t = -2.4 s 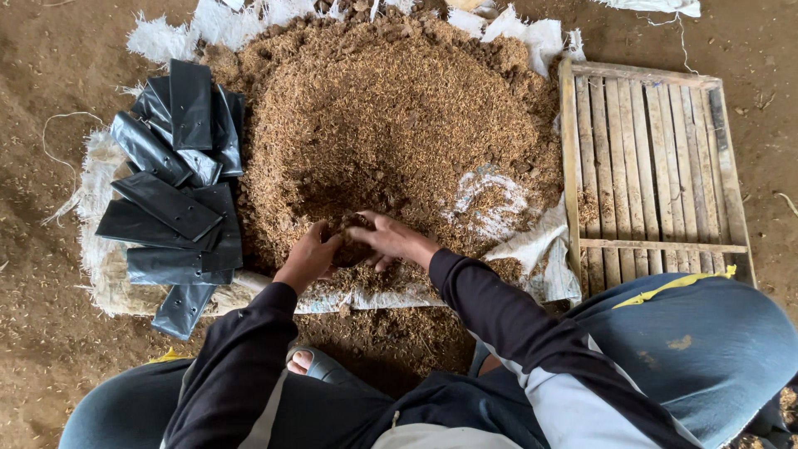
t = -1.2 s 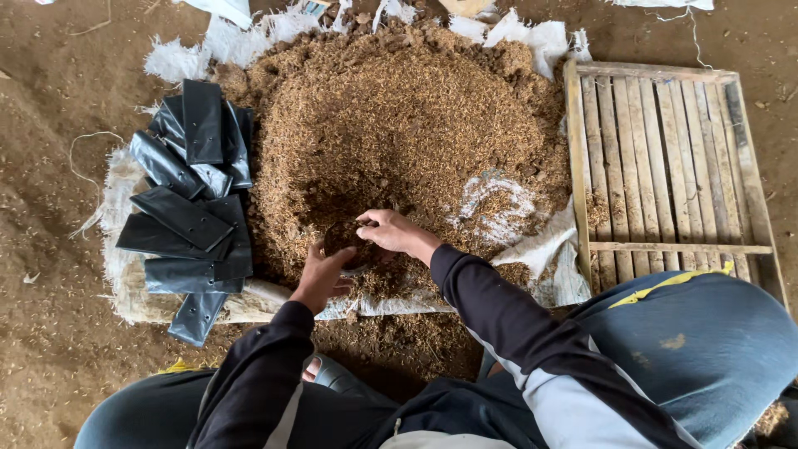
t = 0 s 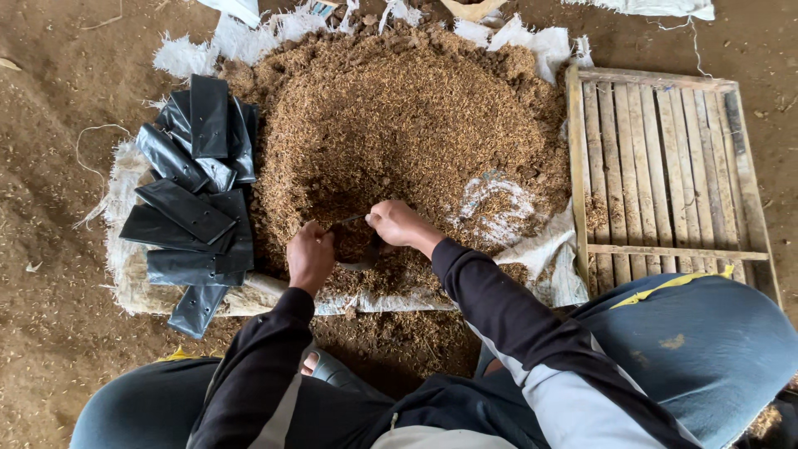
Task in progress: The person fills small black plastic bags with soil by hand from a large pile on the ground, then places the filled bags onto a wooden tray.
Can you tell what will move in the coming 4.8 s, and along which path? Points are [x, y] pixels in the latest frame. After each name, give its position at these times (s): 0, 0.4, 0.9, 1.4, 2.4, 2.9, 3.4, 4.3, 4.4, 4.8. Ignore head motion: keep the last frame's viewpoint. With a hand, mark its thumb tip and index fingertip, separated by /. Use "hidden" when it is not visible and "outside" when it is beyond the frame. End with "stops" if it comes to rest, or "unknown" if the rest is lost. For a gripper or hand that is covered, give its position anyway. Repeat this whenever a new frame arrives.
soil-filled black plastic bag: [353, 242] [363, 247] [359, 248] [360, 252] [376, 251] [374, 243] [384, 242] [389, 242] [392, 239] [455, 169]
left hand: [332, 237]/[331, 239] [359, 246]/[343, 251] [361, 250]/[342, 249] [365, 259]/[342, 260] [359, 255]/[346, 267] [354, 241]/[349, 249] [370, 244]/[358, 254] [371, 243]/[362, 249] [379, 245]/[369, 250] [411, 176]/[409, 180]
right hand: [375, 216]/[377, 230] [369, 231]/[369, 220] [365, 235]/[367, 222] [367, 238]/[379, 239] [393, 244]/[409, 241] [397, 230]/[407, 252] [402, 225]/[415, 244] [404, 232]/[406, 246] [407, 232]/[408, 246] [479, 160]/[472, 173]

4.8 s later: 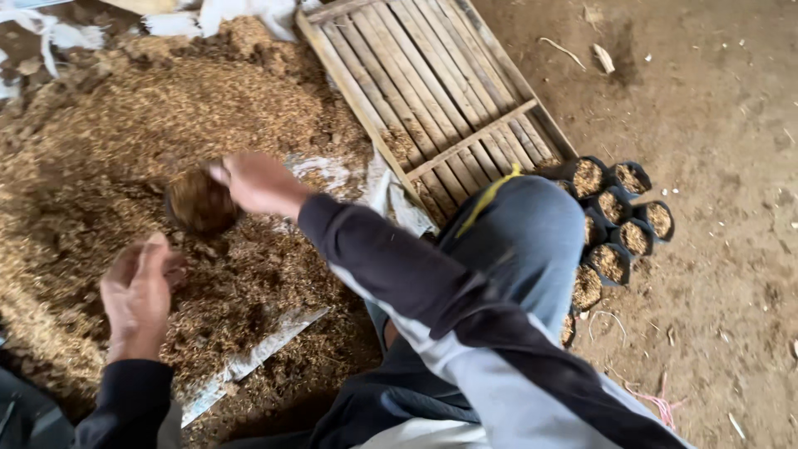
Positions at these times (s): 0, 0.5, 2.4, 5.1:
soil-filled black plastic bag: [203, 202] [473, 28] [592, 152] hidden
left hand: [158, 239]/[163, 242] [176, 246]/[184, 251] unknown
right hand: [223, 178]/[228, 193] [526, 21]/[511, 25] [619, 161]/[622, 164] [297, 35]/[326, 41]

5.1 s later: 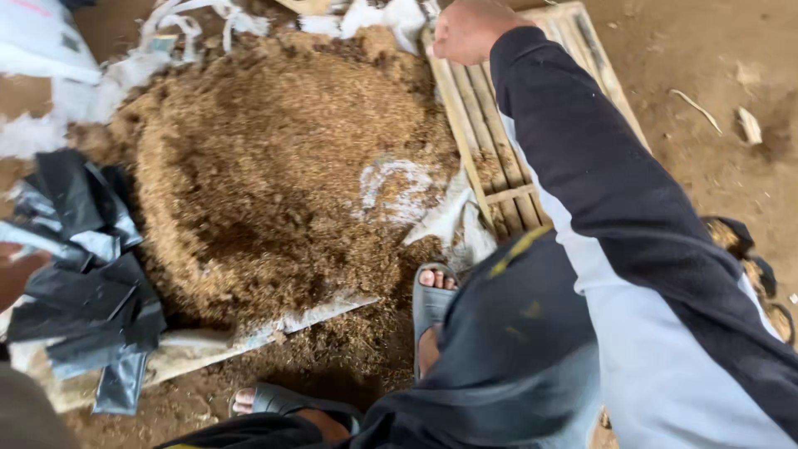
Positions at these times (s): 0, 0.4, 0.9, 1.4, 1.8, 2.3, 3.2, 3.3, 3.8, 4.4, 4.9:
black plastic planting bag: [140, 299] [140, 299] [140, 299] [140, 299] [133, 285] [131, 279] [127, 112] [143, 118] [159, 153] [129, 181] [144, 171]
left hand: [52, 248]/[23, 245] outside outside [47, 338]/[40, 343] [139, 313]/[114, 325] [112, 280]/[116, 287] [105, 161]/[111, 152] [133, 166]/[139, 169] [99, 154]/[107, 145] [90, 159]/[94, 152] [95, 162]/[98, 155]
right hand: [428, 46]/[451, 55] [383, 219]/[394, 224] [349, 261]/[340, 251] [310, 209]/[309, 197] [299, 219]/[301, 215] [269, 211]/[272, 213] [122, 90]/[127, 88] [134, 75]/[143, 74] [102, 132]/[123, 133] [239, 63]/[222, 41] [267, 76]/[261, 79]

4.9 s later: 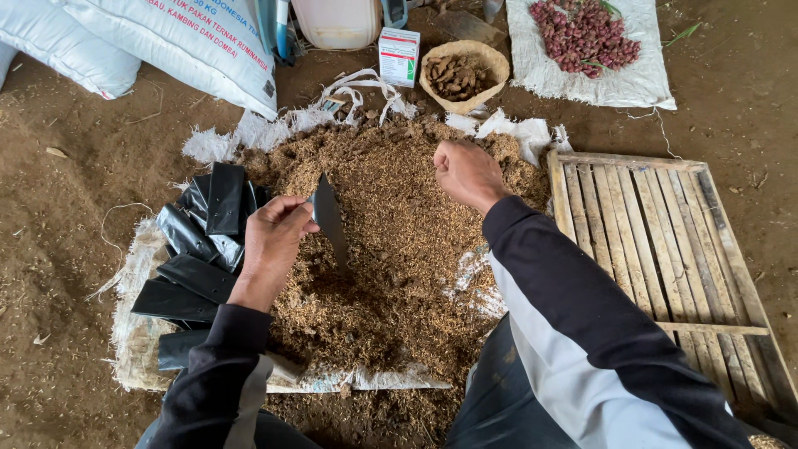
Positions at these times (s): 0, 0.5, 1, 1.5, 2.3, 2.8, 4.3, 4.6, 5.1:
black plastic planting bag: [329, 220] [330, 220] [328, 221] [342, 216] [368, 229] [370, 232] [345, 199] [351, 213] [357, 221]
left hand: [311, 208]/[312, 202] [312, 207]/[313, 202] [314, 211]/[315, 206] [331, 210]/[337, 204] [358, 225]/[357, 225] [364, 226]/[364, 229] [351, 233]/[355, 234] [358, 220]/[330, 205] [334, 220]/[335, 223]
right hand: [444, 170]/[438, 171] [461, 168]/[441, 157] [459, 151]/[446, 151] [402, 197]/[385, 164] [371, 207]/[364, 208] [368, 213]/[361, 214] [389, 190]/[387, 194] [380, 210]/[373, 208] [380, 211]/[372, 195]

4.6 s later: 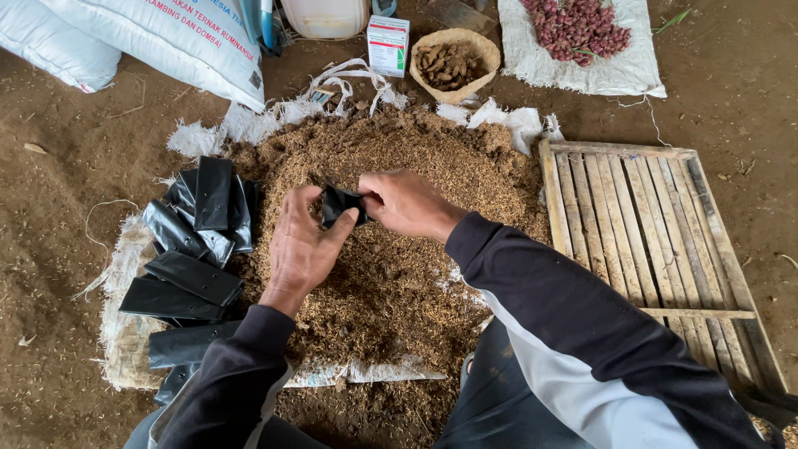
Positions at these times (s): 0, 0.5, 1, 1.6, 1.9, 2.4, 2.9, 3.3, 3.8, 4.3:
black plastic planting bag: [342, 206] [348, 213] [357, 214] [353, 218] [354, 225] [343, 212] [323, 183] [332, 192] [334, 247] [327, 251]
left hand: [349, 212]/[320, 197] [324, 212]/[325, 215] [336, 225]/[331, 214] [322, 228]/[322, 211] [324, 231]/[328, 218] [315, 214]/[314, 210] [351, 236]/[352, 232] [355, 240]/[355, 239] [314, 236]/[315, 239] [291, 244]/[291, 233]
right hand: [371, 201]/[365, 200] [371, 203]/[363, 186] [390, 208]/[370, 196] [393, 197]/[367, 174] [381, 200]/[367, 179] [343, 234]/[340, 227] [345, 237]/[358, 234] [340, 241]/[345, 234] [357, 253]/[354, 262] [425, 217]/[424, 211]

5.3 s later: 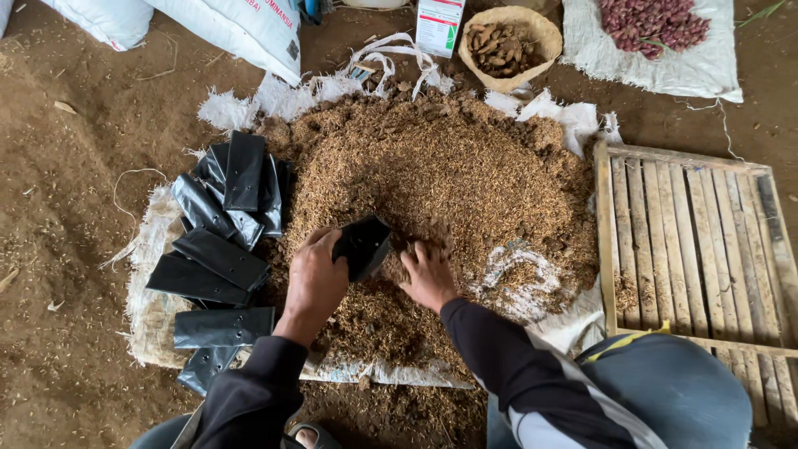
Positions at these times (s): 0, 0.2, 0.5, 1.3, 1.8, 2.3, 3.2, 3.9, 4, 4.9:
black plastic planting bag: [363, 247] [372, 257] [380, 266] [371, 288] [368, 289] [367, 283] [368, 278] [376, 271] [374, 274] [378, 268]
left hand: [341, 260]/[338, 236] [352, 269]/[351, 248] [360, 284]/[359, 257] [364, 287]/[370, 269] [366, 285]/[369, 264] [362, 287]/[362, 258] [351, 291]/[358, 262] [361, 285]/[366, 257] [362, 284]/[365, 257] [355, 282]/[365, 253]
right hand: [402, 282]/[404, 254] [416, 303]/[411, 282] [421, 279]/[425, 272] [360, 269]/[360, 239] [355, 251]/[374, 241] [383, 271]/[369, 257] [448, 290]/[458, 280] [388, 255]/[386, 247] [378, 261]/[378, 259] [403, 326]/[420, 300]

